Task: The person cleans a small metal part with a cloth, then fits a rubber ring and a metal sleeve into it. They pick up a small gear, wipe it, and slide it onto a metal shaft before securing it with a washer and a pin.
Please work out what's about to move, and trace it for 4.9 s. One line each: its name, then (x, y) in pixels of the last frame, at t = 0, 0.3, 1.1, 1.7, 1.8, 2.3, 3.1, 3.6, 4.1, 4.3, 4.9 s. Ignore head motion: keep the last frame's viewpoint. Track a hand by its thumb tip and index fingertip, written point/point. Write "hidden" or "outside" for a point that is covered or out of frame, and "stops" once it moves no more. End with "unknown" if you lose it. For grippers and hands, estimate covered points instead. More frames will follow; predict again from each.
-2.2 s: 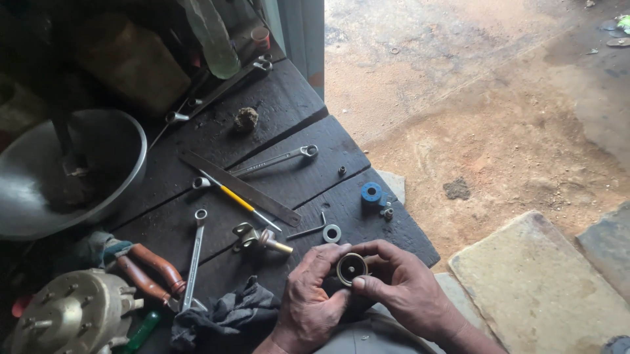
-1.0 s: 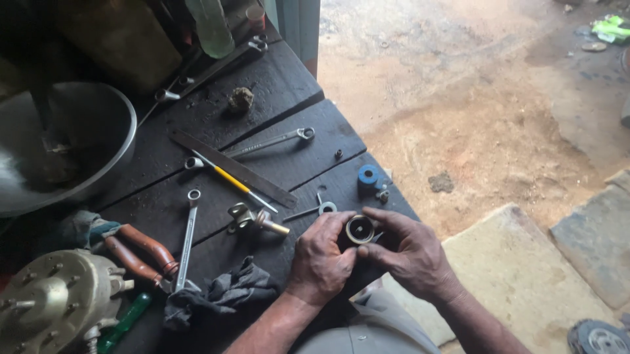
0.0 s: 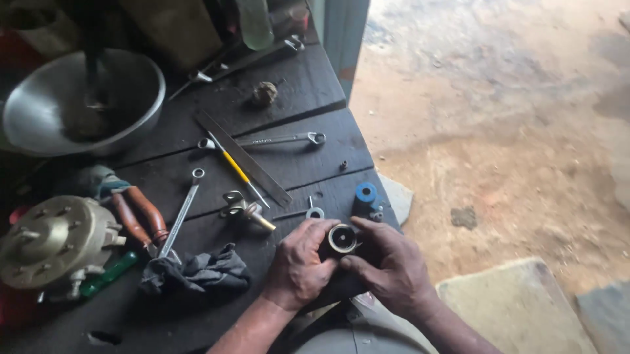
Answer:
hollow metal cylinder housing: (342, 239) (338, 240) (349, 224) (344, 234) (349, 227) (348, 234) (349, 225) (293, 247) (281, 228) (302, 216) (327, 216)
dark grey cloth: (197, 272) (197, 272) (197, 272) (197, 272) (197, 272) (189, 297) (305, 276) (357, 267) (319, 268) (341, 266) (339, 269)
flat metal washer: (315, 213) (315, 213) (315, 213) (315, 213) (315, 213) (315, 213) (315, 213) (315, 213) (307, 203) (339, 215) (332, 218)
left hand: (334, 254)/(337, 224) (334, 248)/(332, 220) (332, 250)/(329, 206) (341, 250)/(347, 220) (342, 250)/(343, 222) (351, 251)/(344, 220) (336, 237)/(347, 215) (305, 260)/(294, 226) (290, 242)/(280, 211) (304, 231)/(298, 197) (318, 230)/(323, 199)
right hand: (345, 261)/(354, 219) (333, 254)/(343, 223) (346, 239)/(357, 211) (337, 258)/(343, 225) (286, 277)/(272, 250) (222, 324)/(213, 289) (335, 246)/(334, 231) (368, 229)/(357, 231) (302, 215)/(313, 194) (332, 230)/(343, 204) (326, 231)/(336, 210)

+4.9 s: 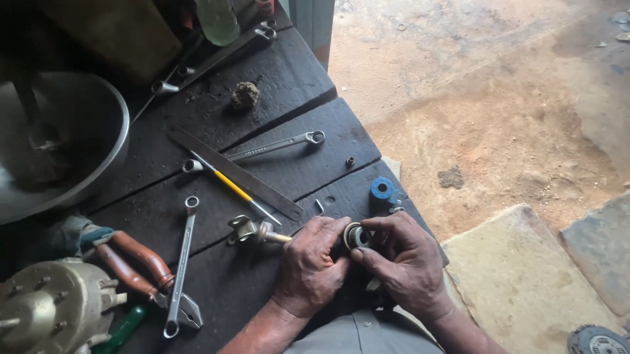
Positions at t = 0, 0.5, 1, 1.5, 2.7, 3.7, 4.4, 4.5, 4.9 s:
dark grey cloth: (374, 288) (379, 285) (373, 288) (373, 292) (394, 280) (378, 312) (386, 311) (389, 313) (377, 312)
left hand: (347, 254)/(347, 219) (349, 252)/(349, 217) (349, 254)/(352, 220) (349, 251)/(350, 217) (357, 254)/(352, 225) (354, 257)/(352, 228) (351, 252)/(346, 223) (347, 254)/(347, 222) (349, 252)/(340, 231)
right hand: (356, 253)/(362, 226) (371, 247)/(373, 228) (368, 248)/(360, 230) (372, 248)/(360, 227) (408, 270)/(415, 268) (352, 251)/(355, 243) (363, 260)/(345, 241) (371, 258)/(351, 242) (365, 264)/(346, 248)

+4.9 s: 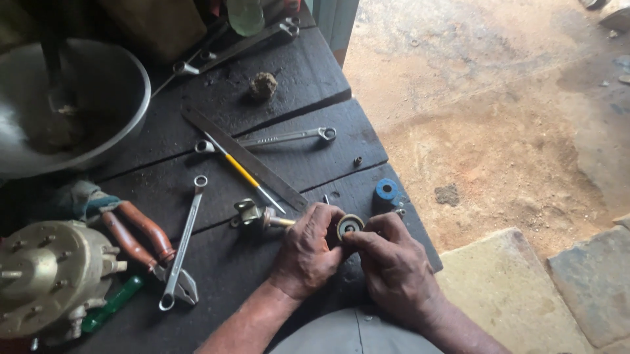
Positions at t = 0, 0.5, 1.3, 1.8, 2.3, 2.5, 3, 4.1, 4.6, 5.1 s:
dark grey cloth: (372, 297) (373, 296) (383, 289) (359, 284) (396, 286) (389, 290) (385, 292) (375, 291) (375, 287) (367, 263)
left hand: (349, 241)/(342, 220) (359, 241)/(340, 211) (360, 243)/(356, 213) (355, 242)/(346, 220) (355, 249)/(353, 219) (356, 250)/(354, 220) (350, 249)/(353, 222) (353, 246)/(355, 219) (352, 245)/(347, 218) (355, 244)/(349, 222)
right hand: (364, 253)/(348, 235) (366, 249)/(352, 232) (379, 246)/(365, 228) (363, 259)/(347, 233) (386, 234)/(373, 222) (375, 239)/(353, 224) (371, 248)/(364, 240) (368, 246)/(355, 224) (368, 273)/(359, 260) (346, 270)/(359, 218)

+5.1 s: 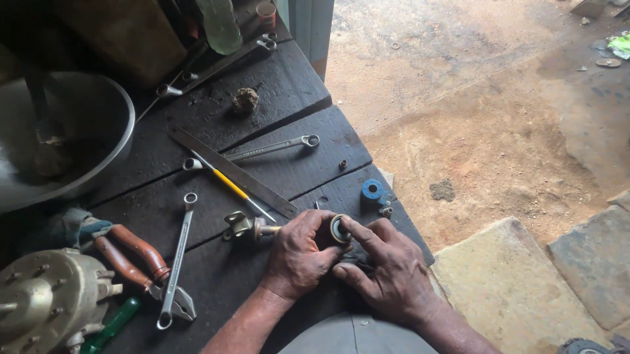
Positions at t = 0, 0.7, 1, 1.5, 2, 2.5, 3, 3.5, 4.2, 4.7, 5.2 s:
hollow metal cylinder housing: (339, 229) (341, 228) (344, 228) (341, 230) (343, 231) (340, 228) (337, 231) (339, 228) (339, 227) (332, 221) (347, 209)
dark grey cloth: (356, 262) (361, 264) (354, 268) (367, 270) (387, 287) (371, 288) (375, 292) (347, 289) (349, 280) (369, 268) (369, 268)
flat metal washer: (341, 229) (342, 227) (345, 227) (343, 228) (344, 230) (340, 226) (340, 227) (341, 227) (340, 226) (333, 221) (349, 207)
left hand: (345, 244)/(337, 222) (347, 245)/(338, 221) (349, 244)/(338, 220) (344, 245)/(336, 222) (339, 248)/(339, 220) (340, 244)/(338, 218) (342, 244)/(338, 220) (339, 241)/(336, 218) (344, 240)/(334, 217) (335, 235)/(326, 211) (353, 225)/(343, 198)
right hand: (337, 269)/(346, 217) (342, 274)/(351, 225) (332, 284)/(337, 228) (356, 280)/(360, 232) (380, 242)/(368, 216) (364, 249)/(351, 224) (353, 219)/(352, 214) (349, 263)/(330, 242) (343, 263)/(352, 256) unknown

